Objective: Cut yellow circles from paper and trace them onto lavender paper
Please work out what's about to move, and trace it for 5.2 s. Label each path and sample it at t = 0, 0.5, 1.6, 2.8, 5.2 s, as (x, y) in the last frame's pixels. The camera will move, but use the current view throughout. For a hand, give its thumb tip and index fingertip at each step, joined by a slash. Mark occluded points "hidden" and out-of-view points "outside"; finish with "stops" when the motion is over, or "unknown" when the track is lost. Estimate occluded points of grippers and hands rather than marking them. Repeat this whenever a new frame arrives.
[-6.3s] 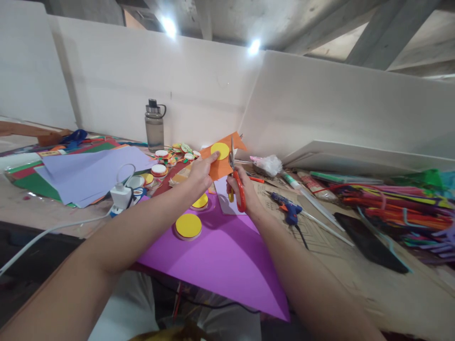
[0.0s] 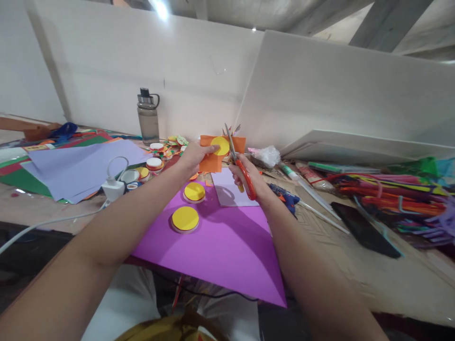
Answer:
scissors with red and yellow handles: (240, 165) (240, 165) (240, 166) (239, 166) (245, 183)
orange paper sheet: (218, 152) (218, 153) (218, 154) (215, 154) (200, 161)
yellow circle template: (220, 146) (220, 146) (220, 148) (219, 148) (210, 153)
left hand: (221, 147)/(219, 143) (222, 148)/(219, 144) (221, 149)/(219, 147) (221, 148)/(217, 147) (210, 154)/(207, 152)
right hand: (227, 165)/(228, 159) (227, 165)/(229, 161) (225, 166)/(229, 164) (231, 168)/(232, 166) (234, 174)/(234, 177)

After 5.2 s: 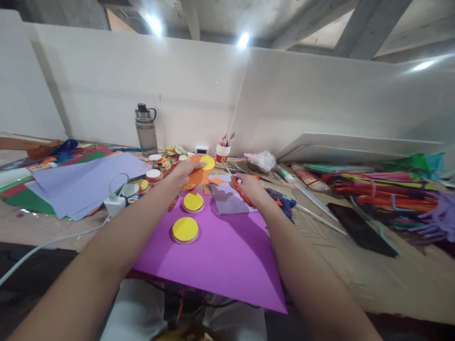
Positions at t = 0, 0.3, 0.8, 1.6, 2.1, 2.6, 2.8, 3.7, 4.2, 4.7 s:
scissors with red and yellow handles: (241, 191) (236, 188) (257, 192) (257, 192) (257, 192) (257, 192) (257, 192) (257, 192) (257, 192) (239, 189)
orange paper sheet: (198, 171) (198, 168) (198, 168) (195, 168) (204, 167) (209, 175) (211, 174) (219, 158) (219, 159) (199, 151)
yellow circle template: (207, 163) (203, 159) (203, 159) (197, 158) (211, 160) (218, 176) (219, 174) (228, 165) (228, 166) (209, 156)
small orange paper offcut: (216, 180) (216, 180) (216, 180) (231, 175) hidden hidden hidden hidden hidden hidden
left hand: (208, 164)/(205, 162) (204, 159)/(201, 156) (203, 160)/(200, 156) (197, 158)/(193, 156) (211, 160)/(210, 156) (221, 174)/(219, 171) (219, 173)/(218, 169) (228, 165)/(223, 165) (229, 164)/(225, 164) (211, 156)/(207, 155)
right hand: (231, 182)/(232, 184) (237, 187)/(239, 185) (220, 181)/(224, 178) (232, 172)/(230, 182) (225, 159)/(222, 160) (220, 172)/(221, 174) (222, 170)/(224, 173) (231, 164)/(234, 167) (231, 166)/(234, 168) (239, 186)/(241, 187)

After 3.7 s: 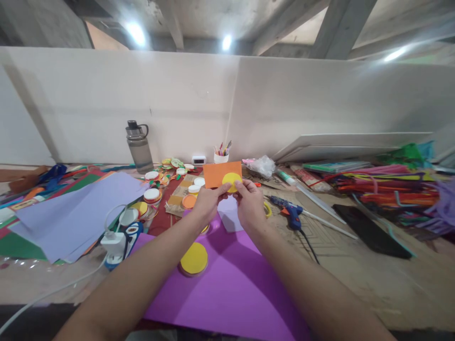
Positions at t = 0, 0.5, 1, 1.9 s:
scissors with red and yellow handles: (266, 207) (266, 207) (243, 201) (228, 188)
orange paper sheet: (221, 175) (222, 176) (200, 169) (196, 168)
yellow circle template: (232, 182) (232, 183) (211, 172) (208, 170)
left hand: (233, 183)/(227, 182) (233, 183)/(229, 180) (213, 173)/(208, 172) (209, 169)/(204, 172)
right hand: (235, 181)/(238, 183) (235, 182)/(238, 184) (244, 199)/(246, 200) (219, 196)/(221, 182)

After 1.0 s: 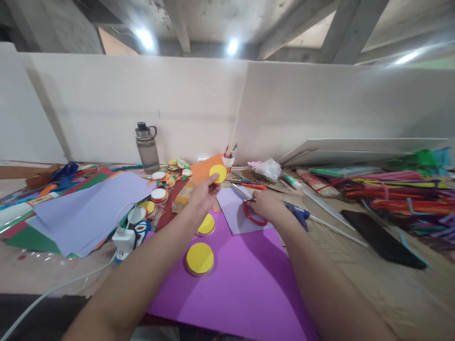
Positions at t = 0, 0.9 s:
scissors with red and yellow handles: (249, 203) (235, 189)
right hand: (249, 201)/(251, 202) (225, 196)/(228, 183)

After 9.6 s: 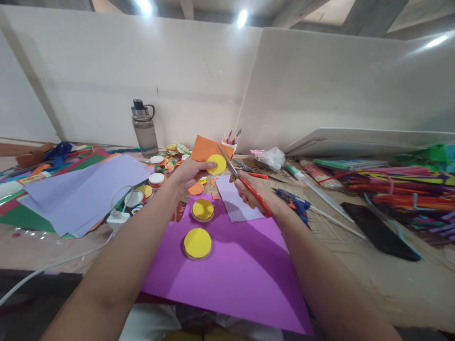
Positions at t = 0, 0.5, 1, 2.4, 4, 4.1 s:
scissors with red and yellow handles: (243, 182) (244, 182) (245, 183) (245, 184) (233, 190) (237, 183)

